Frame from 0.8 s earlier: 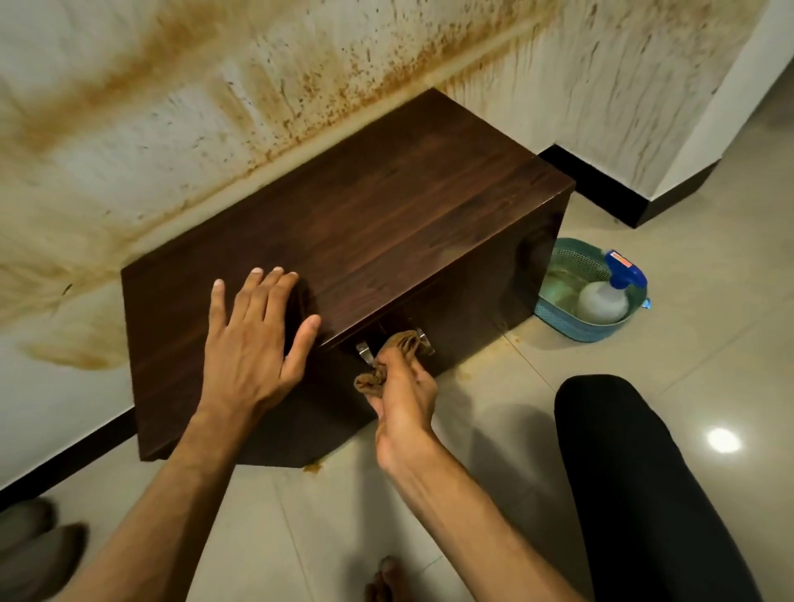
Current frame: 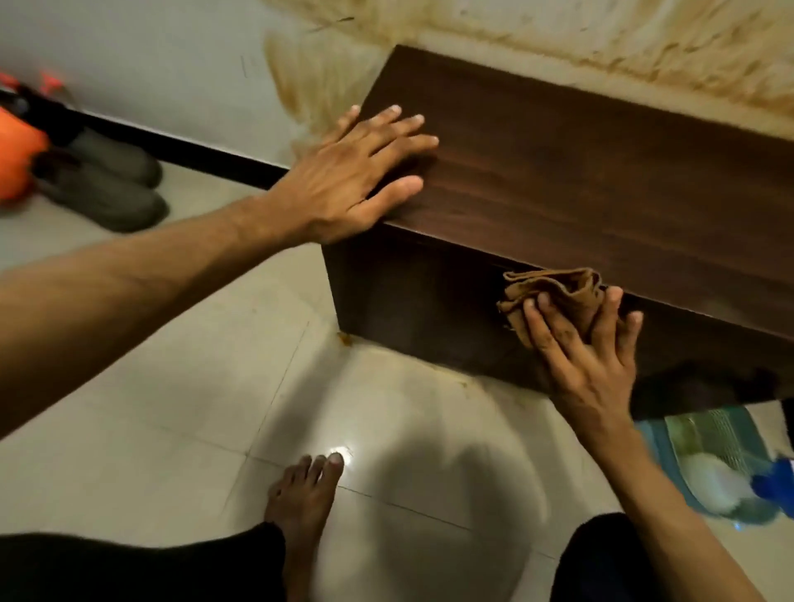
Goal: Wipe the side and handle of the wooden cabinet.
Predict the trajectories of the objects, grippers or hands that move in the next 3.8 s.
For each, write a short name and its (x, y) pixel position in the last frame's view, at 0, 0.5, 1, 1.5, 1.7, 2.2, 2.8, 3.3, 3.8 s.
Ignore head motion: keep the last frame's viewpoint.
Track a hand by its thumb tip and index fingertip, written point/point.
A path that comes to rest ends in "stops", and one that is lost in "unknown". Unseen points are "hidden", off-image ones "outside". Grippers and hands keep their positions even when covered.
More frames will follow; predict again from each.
brown cleaning cloth: (552, 298) (500, 285) (451, 272) (374, 305) (367, 256) (296, 245) (565, 242) (779, 286) outside
left hand: (420, 176)/(430, 127) (420, 179)/(426, 128) (425, 161)/(442, 102) (349, 189)/(358, 174) (354, 111)/(362, 68) (301, 83)/(321, 50) (463, 162)/(478, 94) (721, 360)/(780, 234) (748, 306)/(710, 169)

